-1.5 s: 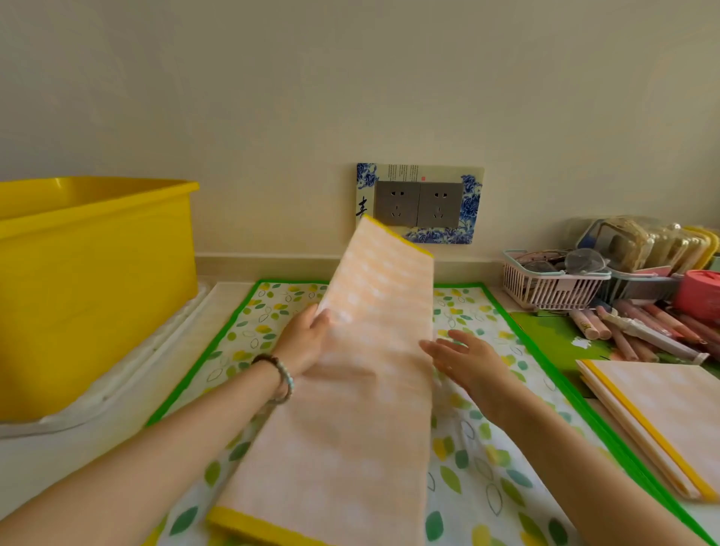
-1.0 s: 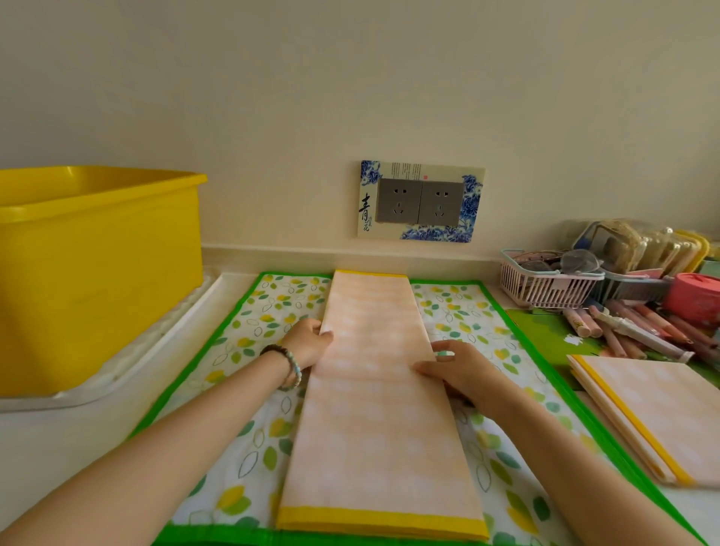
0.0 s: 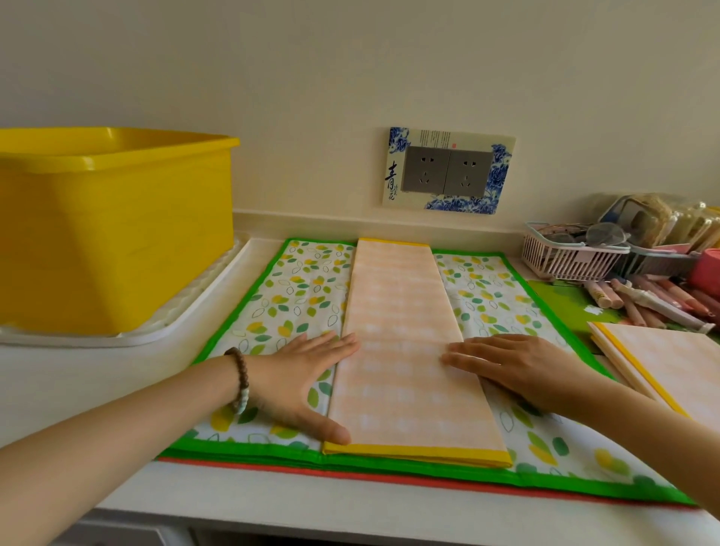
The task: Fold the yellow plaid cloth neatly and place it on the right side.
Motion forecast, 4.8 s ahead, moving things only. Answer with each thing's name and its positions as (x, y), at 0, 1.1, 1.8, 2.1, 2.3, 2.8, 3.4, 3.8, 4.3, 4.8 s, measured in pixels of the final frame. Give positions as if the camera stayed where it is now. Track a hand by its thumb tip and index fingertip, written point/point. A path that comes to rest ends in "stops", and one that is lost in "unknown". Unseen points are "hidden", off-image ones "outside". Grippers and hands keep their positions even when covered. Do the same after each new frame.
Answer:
yellow plaid cloth: (402, 329) (403, 299) (400, 284) (400, 286) (399, 286) (400, 287) (402, 287) (418, 318) (422, 356) (425, 294)
left hand: (344, 439)/(365, 340) (359, 316)/(357, 320) (381, 314)/(384, 286) (378, 325)/(384, 302) (377, 325)/(384, 302) (382, 324)/(381, 304) (389, 339)/(386, 311) (359, 343)/(411, 321) (344, 358)/(410, 351) (384, 326)/(381, 321)
right hand: (481, 376)/(443, 352) (455, 309)/(453, 312) (400, 339)/(388, 310) (406, 358)/(394, 325) (452, 360)/(438, 326) (441, 343)/(428, 305) (466, 329)/(447, 320) (498, 376)/(470, 354) (459, 403)/(430, 360) (471, 327)/(472, 327)

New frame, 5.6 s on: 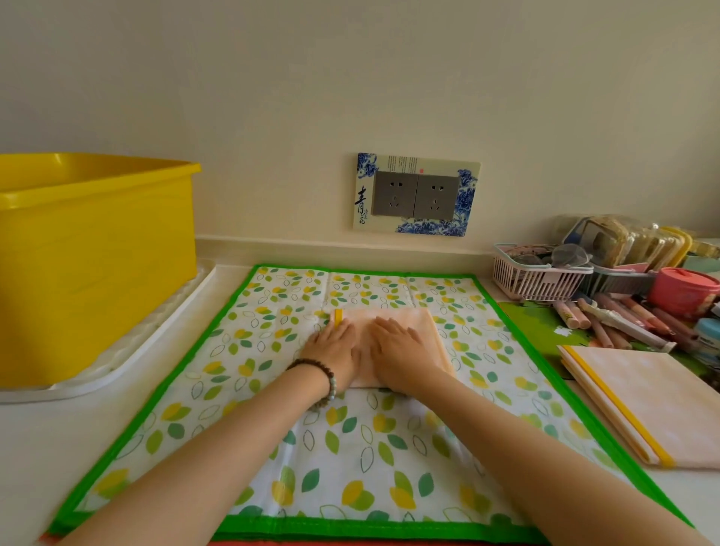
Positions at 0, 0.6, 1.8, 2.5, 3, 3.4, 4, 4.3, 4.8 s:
yellow plaid cloth: (377, 343) (386, 348) (395, 346) (456, 310) (666, 364) (658, 391) (667, 398) (660, 395) (660, 395)
left hand: (357, 341)/(354, 318) (364, 322)/(357, 306) (368, 326)/(343, 308) (414, 297)/(390, 306) (606, 350)/(604, 366) (614, 376)/(604, 389) (601, 370)/(574, 364) (525, 385)/(498, 357) (360, 538)/(367, 414)
right hand: (372, 337)/(369, 317) (401, 343)/(416, 320) (427, 333)/(439, 324) (479, 298)/(480, 293) (700, 351)/(695, 338) (690, 382)/(690, 375) (682, 370)/(681, 341) (579, 380)/(568, 338) (435, 479)/(421, 418)

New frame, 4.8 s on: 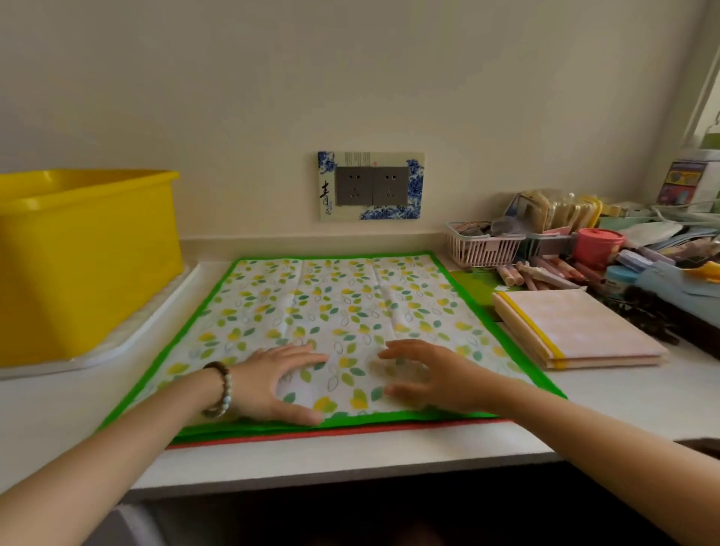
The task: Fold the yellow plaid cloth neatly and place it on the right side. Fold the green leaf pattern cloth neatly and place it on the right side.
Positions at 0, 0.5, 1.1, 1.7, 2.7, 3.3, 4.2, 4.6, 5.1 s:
green leaf pattern cloth: (338, 321) (337, 323) (345, 313) stops
left hand: (321, 420)/(333, 355) (296, 407)/(305, 396) (300, 282)/(299, 267) (323, 312)/(316, 298) (333, 322)/(312, 299) (336, 329)/(313, 299) (278, 324)/(266, 305) (298, 335)/(298, 323) (288, 306)/(280, 323)
right hand: (380, 387)/(373, 351) (380, 406)/(370, 401) (370, 282)/(371, 280) (366, 269)/(362, 267) (408, 309)/(411, 292) (344, 325)/(343, 304) (346, 322)/(344, 305) (377, 336)/(369, 318) (391, 315)/(385, 323)

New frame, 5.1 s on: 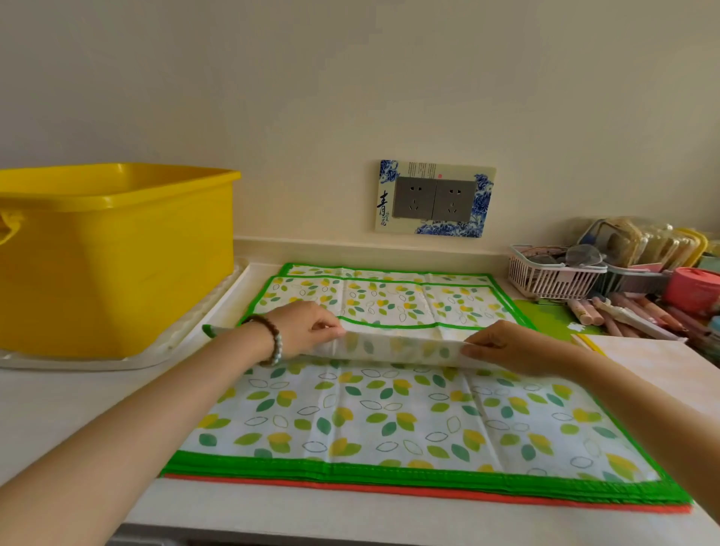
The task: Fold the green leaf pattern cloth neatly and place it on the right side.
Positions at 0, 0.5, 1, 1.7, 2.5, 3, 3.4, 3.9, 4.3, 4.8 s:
green leaf pattern cloth: (394, 326) (410, 330) (401, 334) (384, 330) (395, 330) (389, 328) (387, 332) (393, 334) (394, 336) (391, 341)
left hand: (346, 328)/(336, 345) (370, 293)/(381, 285) (389, 332)/(384, 321) (381, 338)/(370, 312) (386, 342)/(370, 313) (366, 333)/(365, 313) (327, 318)/(307, 307) (402, 314)/(381, 301) (401, 302)/(394, 291) (361, 294)/(362, 300)
right hand: (458, 349)/(449, 357) (460, 311)/(462, 314) (439, 313)/(439, 311) (389, 326)/(392, 309) (423, 333)/(427, 314) (393, 349)/(402, 321) (393, 348)/(401, 320) (406, 336)/(429, 304) (414, 329)/(435, 301) (431, 329)/(436, 320)

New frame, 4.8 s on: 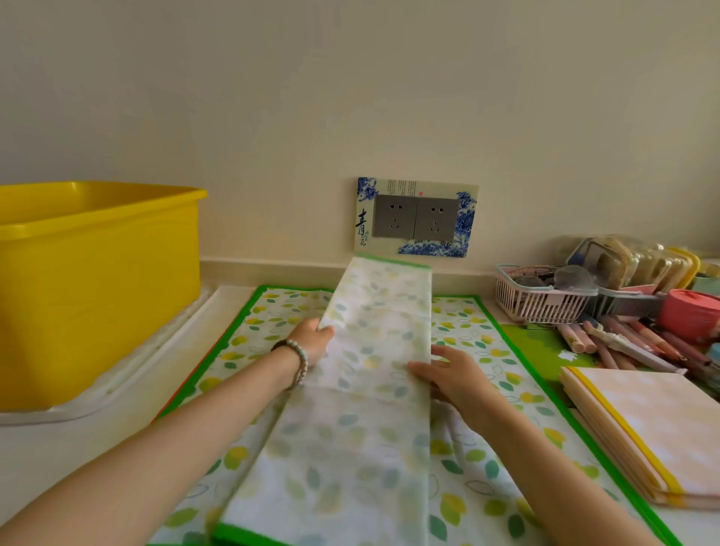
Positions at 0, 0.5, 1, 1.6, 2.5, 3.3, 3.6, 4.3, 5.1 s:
green leaf pattern cloth: (366, 377) (378, 396) (374, 403) (371, 405) (366, 354) (368, 355) (367, 355) (375, 360) (385, 427)
left hand: (333, 324)/(335, 329) (340, 350)/(319, 324) (303, 530)/(334, 406) (315, 426)/(330, 404) (349, 423)/(364, 386) (350, 448)/(362, 399) (351, 451)/(362, 398) (338, 425)/(350, 387) (315, 460)/(370, 450)
right hand: (409, 365)/(415, 353) (424, 361)/(432, 345) (488, 460)/(430, 418) (442, 435)/(413, 413) (385, 425)/(374, 381) (428, 445)/(407, 400) (434, 423)/(414, 392) (443, 409)/(420, 394) (437, 469)/(403, 422)

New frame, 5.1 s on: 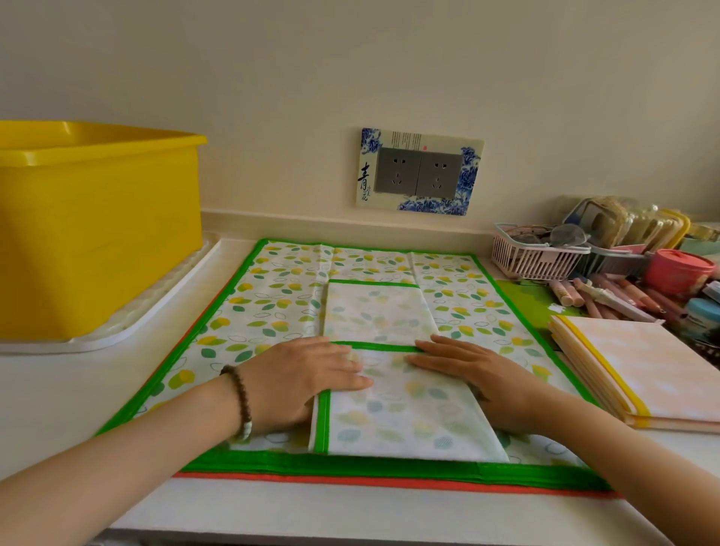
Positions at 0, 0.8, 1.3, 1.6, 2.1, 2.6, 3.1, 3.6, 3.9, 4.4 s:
green leaf pattern cloth: (388, 360) (392, 290) (389, 312) (376, 311) (384, 313) (383, 315) (381, 318) (390, 316) (387, 314) (391, 301)
left hand: (325, 386)/(374, 380) (349, 324)/(336, 326) (360, 311)/(357, 289) (357, 316)/(355, 296) (364, 297)/(349, 301) (365, 297)/(361, 278) (363, 297)/(358, 277) (361, 293)/(344, 275) (353, 305)/(330, 287) (356, 295)/(327, 280)
right hand: (434, 397)/(404, 357) (431, 326)/(433, 327) (421, 326)/(434, 304) (375, 302)/(373, 282) (403, 311)/(411, 290) (398, 301)/(401, 283) (391, 295)/(400, 277) (421, 290)/(433, 278) (424, 305)/(431, 310) (404, 297)/(413, 295)

